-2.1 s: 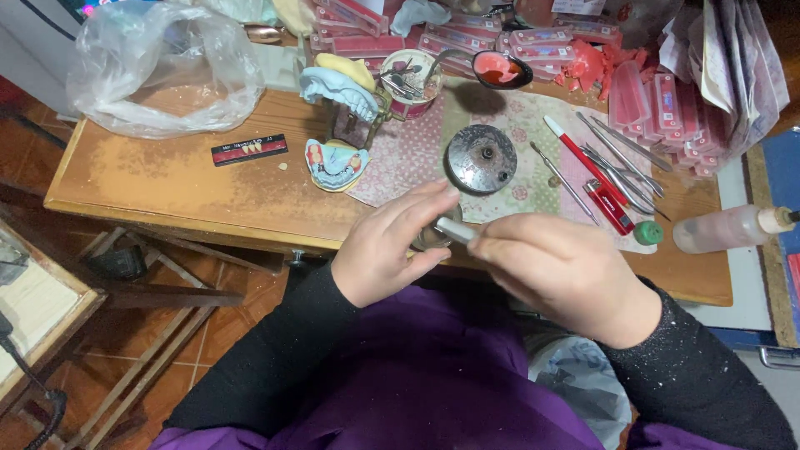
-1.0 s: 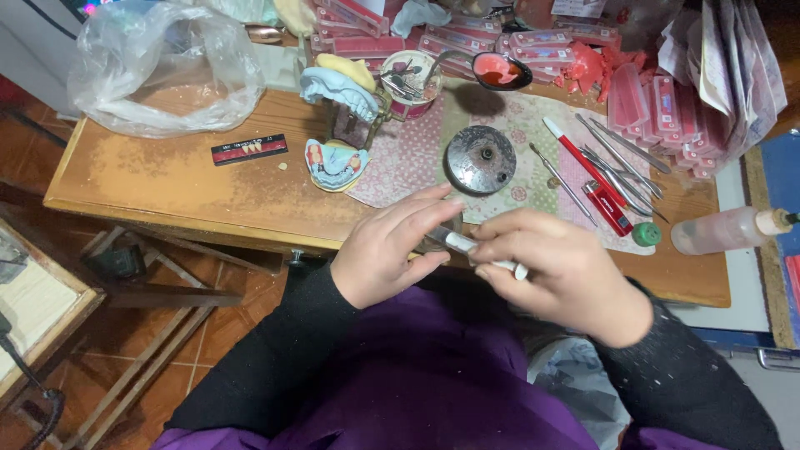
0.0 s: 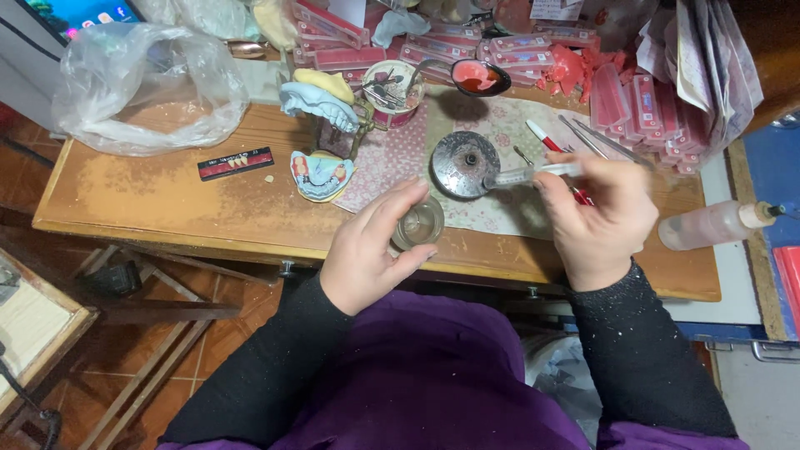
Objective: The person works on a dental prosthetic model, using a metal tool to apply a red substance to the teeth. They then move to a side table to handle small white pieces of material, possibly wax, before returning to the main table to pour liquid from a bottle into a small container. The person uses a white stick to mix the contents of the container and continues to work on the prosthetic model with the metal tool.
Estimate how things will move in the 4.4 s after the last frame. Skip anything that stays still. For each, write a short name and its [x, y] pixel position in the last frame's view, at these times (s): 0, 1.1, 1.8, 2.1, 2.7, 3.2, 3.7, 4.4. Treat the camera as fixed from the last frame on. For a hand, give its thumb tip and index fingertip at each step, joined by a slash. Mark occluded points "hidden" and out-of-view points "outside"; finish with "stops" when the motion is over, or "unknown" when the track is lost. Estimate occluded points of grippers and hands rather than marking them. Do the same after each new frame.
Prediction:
white plastic syringe: [540, 174] outside hidden hidden hidden hidden hidden hidden
small glass jar: [419, 224] outside hidden hidden hidden hidden hidden hidden
small brass burner cap: [541, 181] [541, 181] [541, 181] [541, 181] [517, 183] [495, 186] hidden hidden
right hand: [543, 176]/[584, 161] [576, 210]/[584, 197] [575, 213]/[583, 195] [593, 215]/[593, 206] [542, 178]/[563, 188] [510, 189]/[506, 172] [484, 178]/[515, 184] [486, 186]/[514, 182]

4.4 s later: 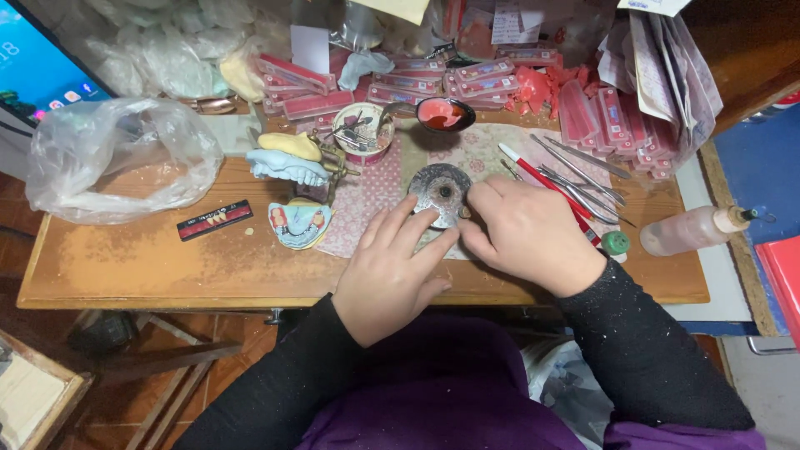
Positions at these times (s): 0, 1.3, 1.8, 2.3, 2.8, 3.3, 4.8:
translucent plastic bottle with nozzle: [691, 230] [691, 230] [691, 230] [603, 222] [500, 215] [714, 227] [682, 203]
left hand: [441, 288]/[453, 232] [460, 286]/[467, 230] [463, 281]/[471, 228] [448, 280]/[449, 236] [427, 273]/[426, 252] [460, 313]/[465, 238] [367, 354]/[372, 300]
right hand: [455, 222]/[482, 214] [465, 219]/[487, 216] [656, 253]/[686, 263] [573, 238]/[605, 208] [483, 233]/[503, 199] [683, 234]/[720, 216] [594, 299]/[602, 309]

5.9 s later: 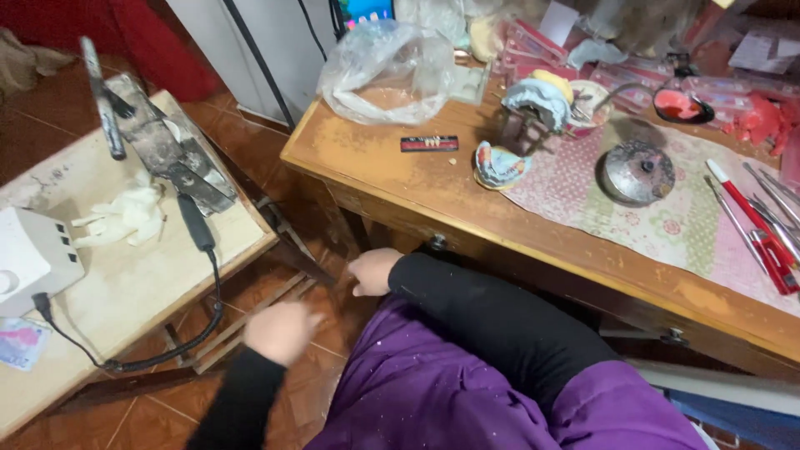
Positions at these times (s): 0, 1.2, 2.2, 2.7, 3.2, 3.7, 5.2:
metal wax spatula: [738, 226] [734, 218] [759, 231] [713, 205] [710, 205] outside [778, 150]
dental model on hinged articulator: [522, 129] [522, 129] [508, 137] [546, 145] [538, 142] stops
left hand: [342, 313]/[330, 292] [416, 220]/[413, 156] [516, 119]/[529, 87] [548, 125]/[558, 92] [536, 123]/[544, 90] [537, 124]/[546, 92] [544, 126]/[549, 94]
right hand: [355, 297]/[351, 285] [747, 250]/[751, 245] [736, 221]/[750, 202] [745, 203]/[695, 190] [745, 206]/[695, 191] outside/[788, 147] [799, 137]/[760, 131]

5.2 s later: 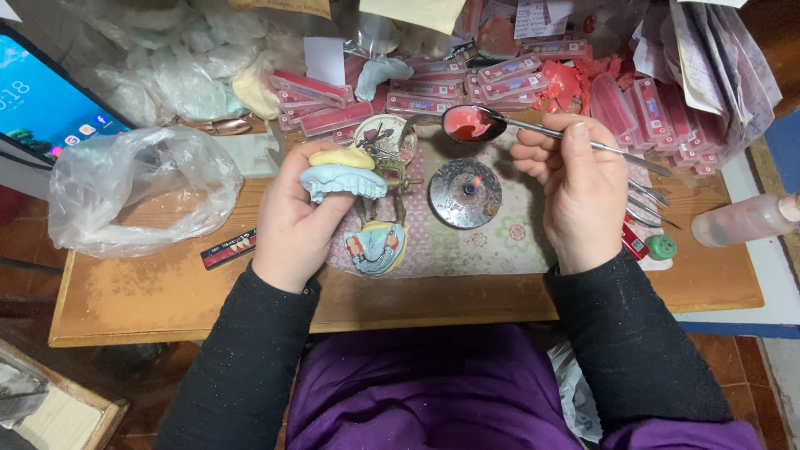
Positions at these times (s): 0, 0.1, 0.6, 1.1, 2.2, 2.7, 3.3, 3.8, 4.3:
metal wax spatula: [572, 139] [573, 136] [574, 139] [574, 140] [465, 240] [459, 251] [455, 261] [500, 201] [549, 136]
right hand: [583, 122]/[553, 120] [585, 122]/[554, 120] [586, 124]/[555, 124] [584, 125]/[552, 122] [485, 235]/[460, 233] [471, 253]/[453, 245] [469, 274]/[448, 260] [569, 177]/[535, 178] [577, 124]/[547, 121]

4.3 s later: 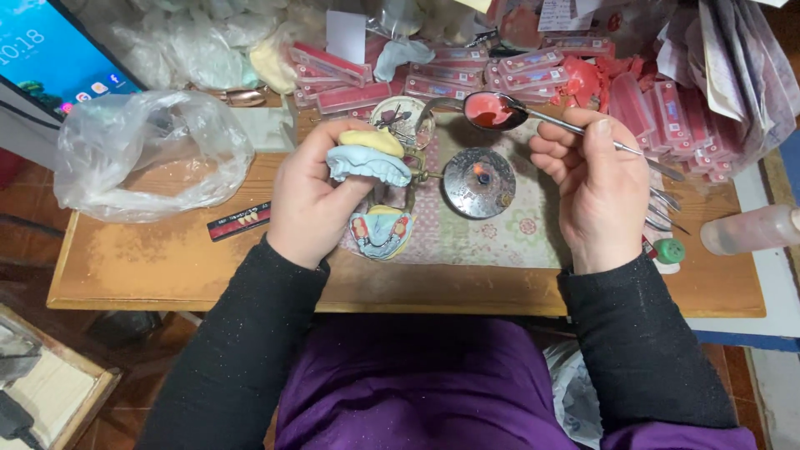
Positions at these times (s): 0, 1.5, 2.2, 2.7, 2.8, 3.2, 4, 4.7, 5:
metal wax spatula: [575, 130] [492, 220] [473, 239] [469, 241] [469, 242] [472, 246] [475, 253] stops
dental model on hinged articulator: [375, 191] [386, 198] stops
left hand: [376, 167]/[370, 133] [392, 184]/[390, 138] [397, 185]/[394, 140] [394, 186]/[393, 141] [394, 186]/[392, 140] [395, 186]/[393, 140] [394, 187]/[392, 142] [400, 188]/[396, 144] [400, 188]/[395, 143]
right hand: [606, 120]/[574, 115] [528, 207]/[499, 210] [488, 239]/[469, 233] [481, 245]/[462, 237] [481, 247]/[463, 238] [486, 252]/[468, 242] [488, 258]/[468, 249] stops

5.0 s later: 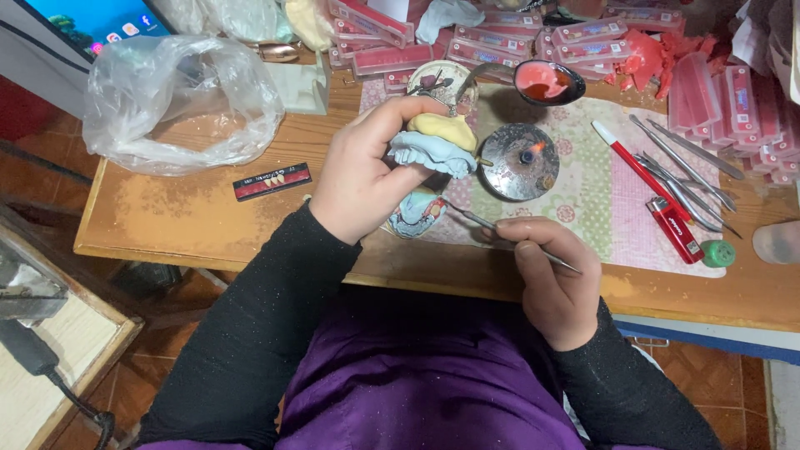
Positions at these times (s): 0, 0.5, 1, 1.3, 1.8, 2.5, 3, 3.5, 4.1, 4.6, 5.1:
metal wax spatula: [511, 238] [515, 242] [668, 139] [661, 146] [619, 173] [682, 127] [668, 134] [630, 219] [587, 204] [588, 203] [590, 217]
left hand: [440, 160]/[440, 109] [438, 162]/[440, 112] [430, 161]/[443, 112] [427, 159]/[444, 110] [425, 159]/[442, 110] [424, 161]/[438, 113] [421, 164]/[434, 113] [420, 164]/[435, 113] [378, 166]/[370, 88] [297, 203]/[295, 196] [331, 215]/[329, 212]
right hand: [526, 244]/[505, 231] [532, 245]/[513, 236] [697, 136]/[670, 123] [686, 145]/[659, 133] [649, 165]/[614, 165] [728, 121]/[684, 120] [704, 127]/[674, 124] [629, 217]/[629, 193] [605, 213]/[607, 210] [615, 220]/[622, 219] [528, 262]/[535, 256]

